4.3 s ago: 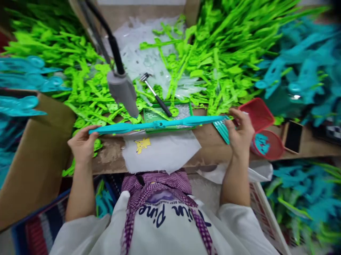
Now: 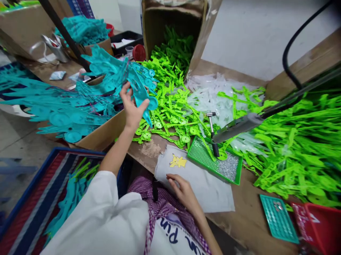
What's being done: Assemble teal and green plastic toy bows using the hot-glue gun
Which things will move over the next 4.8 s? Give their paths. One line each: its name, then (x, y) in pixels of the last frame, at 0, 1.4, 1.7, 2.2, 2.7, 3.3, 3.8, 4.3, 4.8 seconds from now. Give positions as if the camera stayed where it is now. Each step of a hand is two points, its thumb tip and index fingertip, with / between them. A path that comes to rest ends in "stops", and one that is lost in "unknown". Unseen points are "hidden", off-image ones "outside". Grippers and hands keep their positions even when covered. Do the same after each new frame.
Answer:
teal bow half-shell with wires: (126, 74) (246, 204) (233, 153) (224, 150) (224, 150) (224, 151) (223, 151) (222, 151) (220, 152)
left hand: (151, 101)/(131, 86) (215, 216)/(220, 218) (223, 184)/(222, 167) (215, 179)/(215, 165) (215, 179)/(216, 165) (217, 180)/(221, 163) (215, 180)/(220, 163) (215, 185)/(221, 163) (212, 185)/(222, 163)
right hand: (170, 180)/(165, 178) (269, 222)/(270, 215) (258, 214)/(264, 208) (268, 193)/(263, 189) (264, 192)/(259, 189) (224, 172)/(220, 170) (221, 172)/(214, 167) (217, 179)/(215, 178) (212, 178)/(212, 181)

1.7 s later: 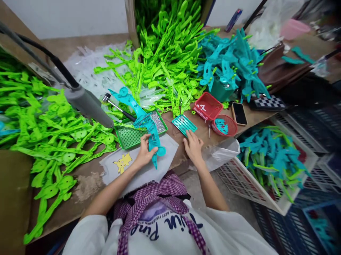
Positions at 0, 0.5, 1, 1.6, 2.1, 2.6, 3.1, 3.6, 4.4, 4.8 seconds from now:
teal bow half-shell with wires: (145, 121) (141, 123) (141, 123) (140, 124) (141, 124) (140, 125) stops
small teal button-battery tray: (184, 125) (184, 125) (184, 125) (184, 125) (184, 125) (184, 125) (184, 125) (184, 125) (179, 127) (176, 130)
right hand: (187, 138)/(187, 131) (182, 120)/(180, 120) (181, 122)/(179, 121) (151, 140)/(150, 141) (153, 140)/(148, 140) (154, 148)/(154, 147) (153, 149)/(156, 149) (151, 138)/(156, 141) (178, 120)/(178, 122) (171, 124)/(171, 124)

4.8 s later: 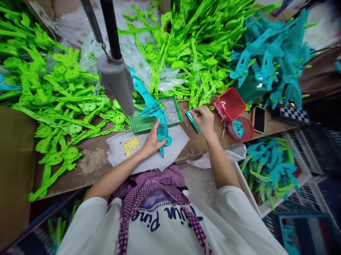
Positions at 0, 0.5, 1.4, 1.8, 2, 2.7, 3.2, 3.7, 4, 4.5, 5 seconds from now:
teal bow half-shell with wires: (152, 110) (153, 109) (165, 124) (175, 137) (169, 146) (162, 137) (163, 138) (164, 140) (164, 140) stops
small teal button-battery tray: (193, 121) (201, 120) stops
left hand: (167, 138)/(159, 118) (166, 138)/(159, 118) (161, 159)/(165, 149) (184, 119)/(191, 108) (177, 146)/(178, 132) (158, 145)/(160, 135) (166, 135)/(169, 128) (171, 136)/(176, 130) (171, 137)/(173, 131) (168, 131)/(163, 121) (178, 124)/(176, 120)
right hand: (187, 113)/(187, 113) (164, 128)/(161, 127) (174, 134)/(173, 122) (187, 143)/(180, 134) (181, 146)/(173, 136) (220, 104)/(196, 109) (205, 108)/(187, 116) (172, 131)/(172, 135) (170, 132)/(170, 136) (167, 149)/(163, 148) (186, 146)/(186, 133)

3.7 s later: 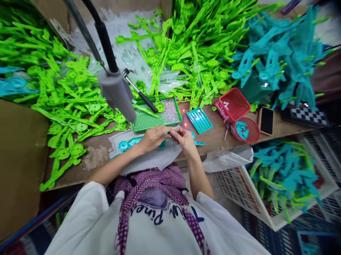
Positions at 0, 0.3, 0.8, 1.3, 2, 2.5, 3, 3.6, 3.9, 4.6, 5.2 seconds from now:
left hand: (169, 136)/(174, 130) (169, 137)/(172, 131) (166, 130)/(162, 122) (174, 123)/(173, 120) (165, 135)/(165, 134) (140, 130)/(139, 130) (125, 145)/(122, 143) (148, 164)/(145, 162) (145, 155)/(143, 149) (153, 136)/(152, 132) (154, 137)/(152, 129)
right hand: (170, 131)/(171, 135) (168, 132)/(169, 136) (166, 149)/(163, 148) (185, 147)/(185, 134) (179, 150)/(173, 142) (194, 153)/(198, 135) (227, 130)/(233, 124) (148, 162)/(146, 160) (164, 135)/(164, 137) (171, 134)/(173, 137) (166, 138)/(165, 140)

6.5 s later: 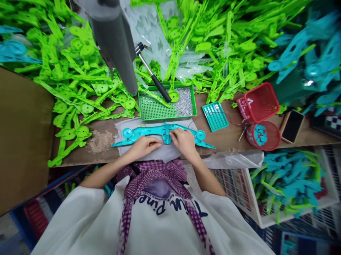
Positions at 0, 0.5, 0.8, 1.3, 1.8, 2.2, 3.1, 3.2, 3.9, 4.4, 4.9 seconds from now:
left hand: (162, 143)/(164, 144) (163, 136)/(161, 135) (163, 129)/(159, 130) (154, 124)/(152, 127) (154, 123)/(151, 126) (155, 127)/(152, 129) (150, 136)/(149, 137) (151, 136)/(150, 136) (150, 133)/(149, 136) (151, 134)/(150, 136) (153, 136)/(150, 139)
right hand: (170, 133)/(169, 135) (171, 132)/(170, 132) (198, 104)/(187, 100) (175, 132)/(175, 129) (183, 139)/(181, 138) (170, 122)/(169, 125) (171, 125)/(170, 122) (170, 129)/(170, 122) (168, 132)/(168, 128) stops

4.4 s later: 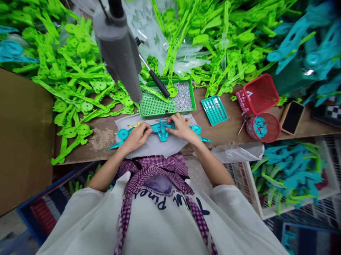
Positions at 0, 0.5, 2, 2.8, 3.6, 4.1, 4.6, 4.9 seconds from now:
left hand: (151, 129)/(150, 132) (153, 131)/(150, 134) (124, 105)/(123, 110) (148, 130)/(146, 129) (113, 124)/(109, 128) (98, 128)/(94, 124) (96, 132)/(94, 133) (83, 128)/(93, 135)
right hand: (167, 128)/(169, 124) (167, 128)/(168, 125) (172, 119)/(174, 121) (165, 118)/(164, 117) (183, 126)/(183, 123) (192, 123)/(192, 126) (191, 123)/(192, 126) (192, 122)/(194, 121)

